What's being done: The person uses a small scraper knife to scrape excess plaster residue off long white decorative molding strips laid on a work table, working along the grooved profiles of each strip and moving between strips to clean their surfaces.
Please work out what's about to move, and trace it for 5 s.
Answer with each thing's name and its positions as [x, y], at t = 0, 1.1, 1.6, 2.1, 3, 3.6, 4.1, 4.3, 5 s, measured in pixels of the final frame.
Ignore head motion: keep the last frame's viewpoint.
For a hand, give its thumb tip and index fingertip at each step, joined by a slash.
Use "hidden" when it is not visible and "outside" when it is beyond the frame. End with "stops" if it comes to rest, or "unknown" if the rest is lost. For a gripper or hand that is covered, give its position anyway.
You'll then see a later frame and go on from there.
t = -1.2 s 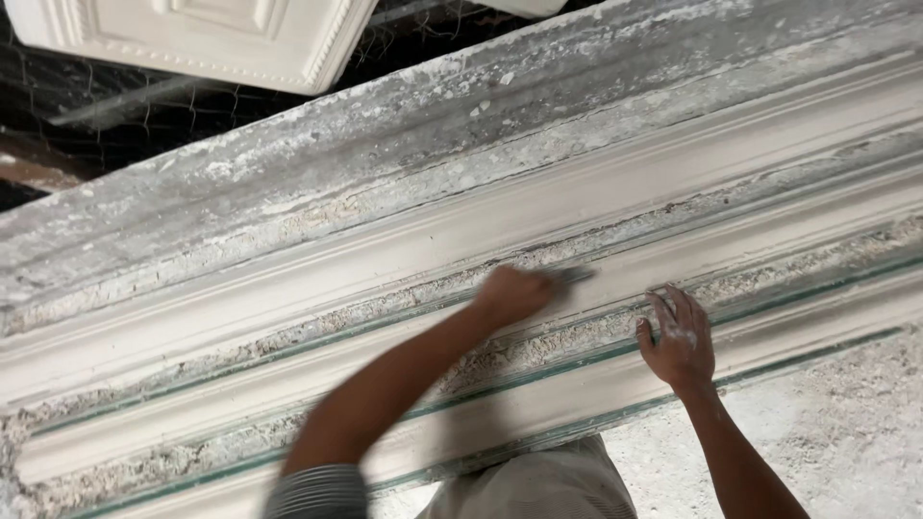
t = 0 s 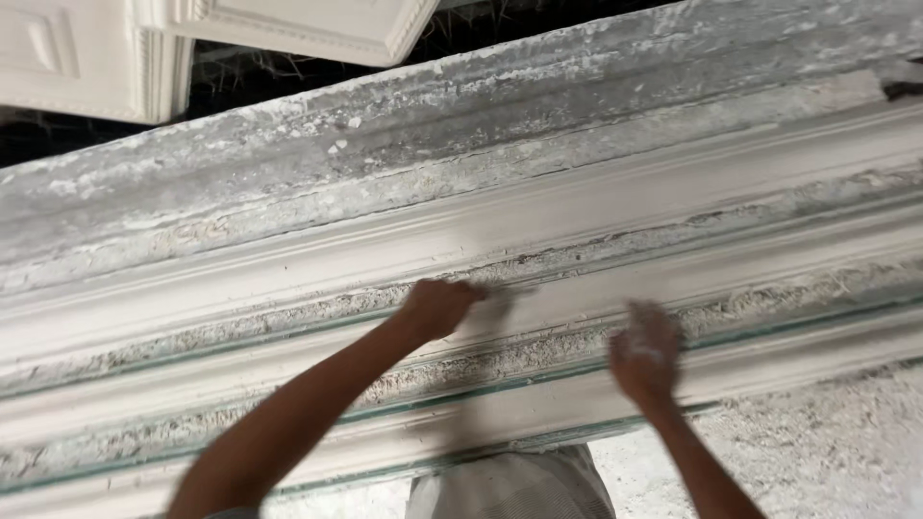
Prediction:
small scraper knife: [493, 294] [464, 295] [712, 251] [674, 270] [792, 241] [640, 274] [736, 251] [796, 242] [776, 241]
left hand: [464, 306]/[481, 296] [450, 305]/[448, 294] [682, 267]/[695, 252] [641, 291]/[634, 284] [753, 256]/[751, 252] [602, 292]/[619, 275] [707, 263]/[716, 250] [746, 258]/[749, 248] [750, 253]/[760, 239]
right hand: [611, 333]/[629, 302] [647, 331]/[673, 303] [710, 330]/[726, 303] [781, 306]/[799, 277] [793, 311]/[807, 276] [784, 316]/[799, 278] [786, 304]/[805, 268] [783, 310]/[798, 279] outside

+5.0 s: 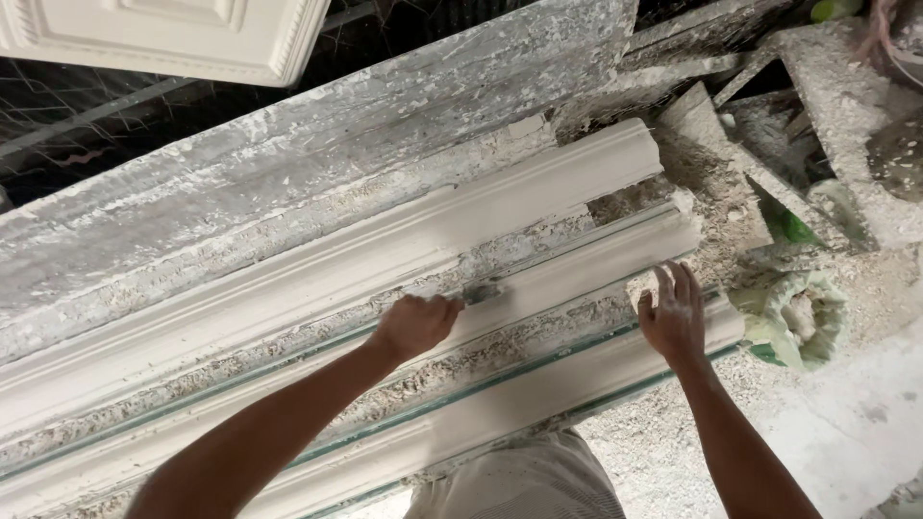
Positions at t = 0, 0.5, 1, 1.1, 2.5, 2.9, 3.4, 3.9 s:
small scraper knife: [475, 296] [493, 291] [520, 281] [525, 281] [605, 244] [567, 232] [544, 249] [571, 249]
left hand: [451, 311]/[460, 295] [457, 310]/[469, 294] [467, 307]/[484, 286] [472, 307]/[493, 283] [591, 258]/[586, 254] [563, 250]/[559, 243] [539, 262]/[530, 261] [557, 270]/[555, 259]

